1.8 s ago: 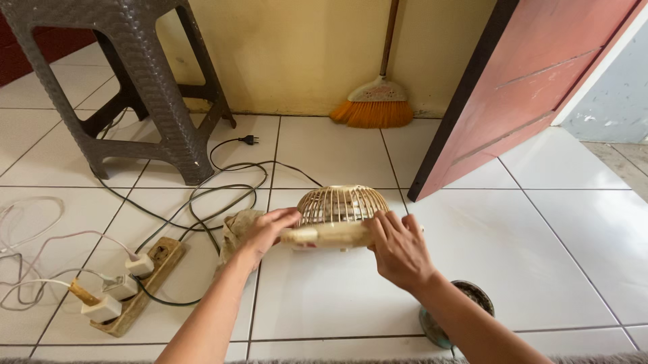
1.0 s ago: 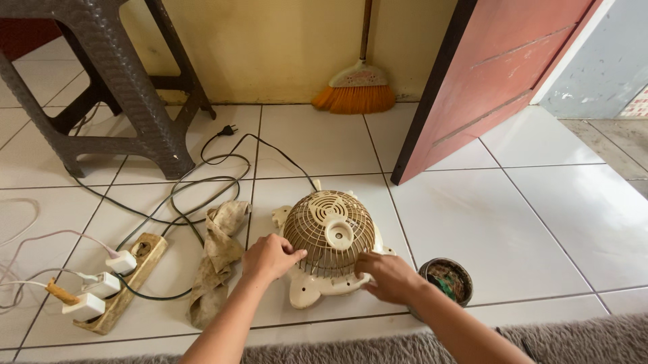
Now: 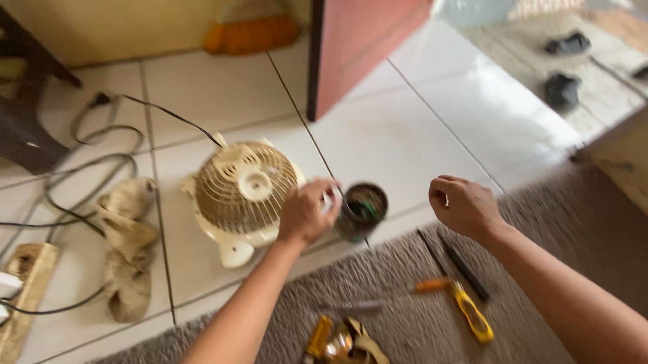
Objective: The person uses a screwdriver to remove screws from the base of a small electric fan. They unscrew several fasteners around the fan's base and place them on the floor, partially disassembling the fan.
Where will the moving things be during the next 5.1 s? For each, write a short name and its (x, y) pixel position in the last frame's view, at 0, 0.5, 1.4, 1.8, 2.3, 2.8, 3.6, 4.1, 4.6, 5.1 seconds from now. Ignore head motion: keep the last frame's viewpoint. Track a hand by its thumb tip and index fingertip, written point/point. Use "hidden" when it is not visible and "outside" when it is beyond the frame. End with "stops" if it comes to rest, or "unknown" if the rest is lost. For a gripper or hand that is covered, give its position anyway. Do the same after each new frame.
small cream electric fan: (246, 196) (246, 196) (246, 238) (233, 226) (254, 214) (234, 209) (222, 209) (224, 211) (232, 209) (233, 209)
orange-handled screwdriver: (419, 288) (432, 309) (343, 243) (314, 235) (288, 230) (260, 239) (255, 237) (260, 241) (274, 244) (277, 248)
left hand: (337, 195)/(341, 188) (338, 191)/(335, 178) (299, 270)/(298, 235) (238, 253)/(269, 227) (260, 264)/(268, 268) (270, 261)/(279, 267) (268, 259)/(278, 264) (269, 259)/(278, 265) (273, 259)/(280, 266) (276, 260)/(280, 262)
right hand: (438, 197)/(436, 199) (450, 323)/(443, 314) (358, 244)/(358, 248) (329, 239)/(326, 235) (298, 229)/(298, 230) (278, 242)/(274, 240) (274, 239)/(274, 241) (276, 239)/(274, 241) (283, 241)/(288, 240) (291, 244)/(293, 246)

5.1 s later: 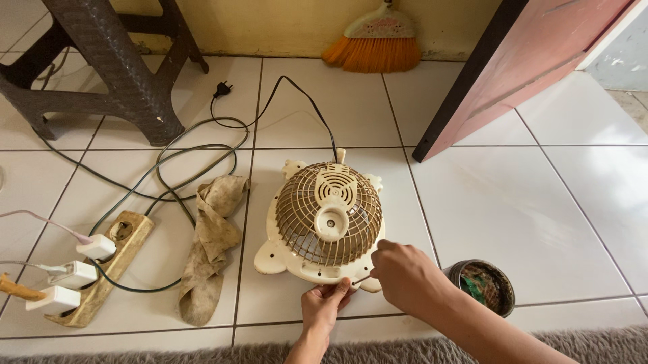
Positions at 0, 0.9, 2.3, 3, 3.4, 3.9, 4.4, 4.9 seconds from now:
right hand: (380, 272)/(381, 274) (375, 280)/(383, 275) (369, 263)/(373, 262) (376, 261)/(398, 267) (366, 250)/(376, 249) (390, 215)/(392, 253) (352, 219)/(369, 249) (367, 275)/(376, 262)

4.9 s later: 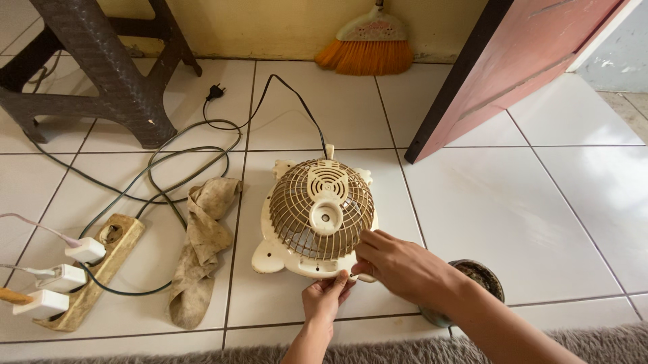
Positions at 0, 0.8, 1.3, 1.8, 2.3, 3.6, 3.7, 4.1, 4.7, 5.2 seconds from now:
orange-handled screwdriver: (355, 273) (367, 267) (356, 274) (358, 269) (361, 264) (355, 262) (356, 262) (369, 266) (355, 265) (359, 264)
right hand: (356, 276)/(365, 264) (378, 267)/(384, 272) (372, 268)/(375, 269) (365, 281)/(359, 273) (366, 258)/(381, 261) (347, 215)/(365, 251) (347, 215)/(362, 250) (370, 255)/(383, 259) (366, 255)/(360, 258) (360, 257)/(355, 246)

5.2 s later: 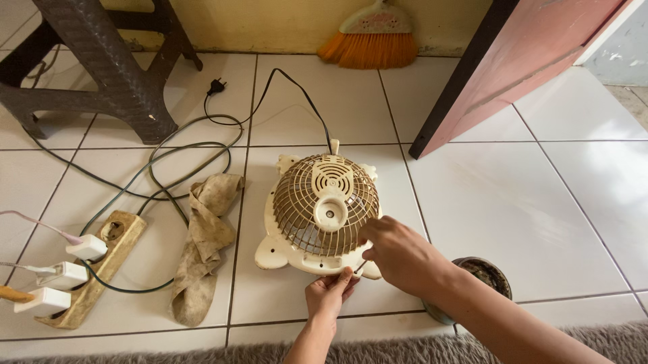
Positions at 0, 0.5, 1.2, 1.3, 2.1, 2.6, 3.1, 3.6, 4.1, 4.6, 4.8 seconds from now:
right hand: (365, 255)/(359, 243) (376, 249)/(382, 253) (360, 271)/(352, 252) (361, 261)/(371, 246) (377, 256)/(363, 247) (375, 243)/(383, 242) (374, 255)/(378, 255) (343, 274)/(345, 272) (375, 251)/(372, 244) (377, 250)/(377, 254) (376, 255)/(374, 256)

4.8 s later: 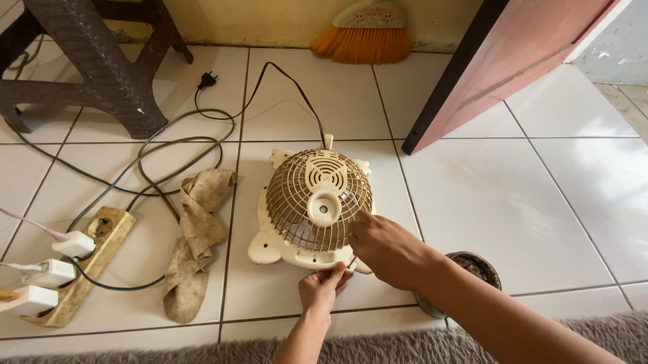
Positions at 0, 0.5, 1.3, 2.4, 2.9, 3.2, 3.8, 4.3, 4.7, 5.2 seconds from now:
right hand: (368, 250)/(367, 252) (366, 249)/(363, 239) (369, 256)/(368, 253) (361, 258)/(360, 245) (360, 250)/(377, 246) (362, 259)/(365, 251) (359, 252)/(368, 245) (359, 252)/(353, 238) (364, 248)/(372, 240) (361, 241)/(354, 225)

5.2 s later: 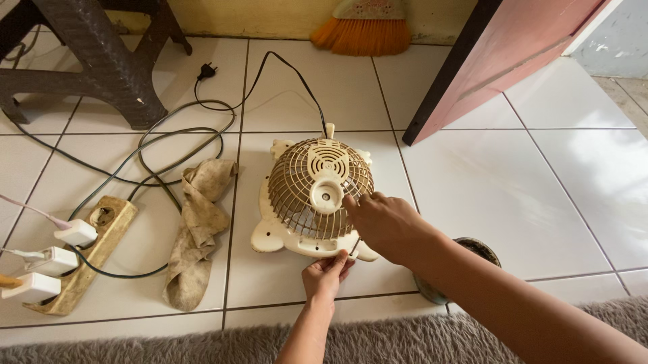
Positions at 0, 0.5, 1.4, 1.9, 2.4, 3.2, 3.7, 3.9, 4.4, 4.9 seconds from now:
orange-handled screwdriver: (358, 240) (362, 242) (363, 236) (365, 237) (364, 235) (368, 236) (365, 237) (365, 241) (361, 239) (379, 239)
right hand: (364, 229)/(357, 213) (362, 237)/(368, 228) (374, 238)/(354, 222) (359, 228)/(360, 217) (365, 235)/(358, 224) (377, 231)/(373, 233) (373, 232)/(365, 230) (360, 231)/(362, 221) (365, 236)/(355, 223) (380, 232)/(380, 233)

